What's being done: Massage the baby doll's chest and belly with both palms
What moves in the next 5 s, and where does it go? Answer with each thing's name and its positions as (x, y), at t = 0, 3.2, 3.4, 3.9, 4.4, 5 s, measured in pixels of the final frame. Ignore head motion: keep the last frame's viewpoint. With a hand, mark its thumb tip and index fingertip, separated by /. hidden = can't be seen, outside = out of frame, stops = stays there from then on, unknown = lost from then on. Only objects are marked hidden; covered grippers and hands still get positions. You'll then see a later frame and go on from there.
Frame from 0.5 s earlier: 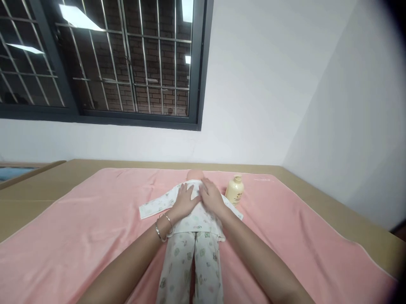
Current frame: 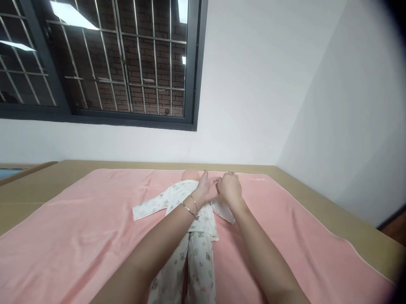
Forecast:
left hand: (206, 170)/(224, 174) (189, 189)/(192, 183) (186, 189)/(188, 185) (181, 188)/(184, 184) (183, 186)/(187, 184) (186, 194)/(189, 189)

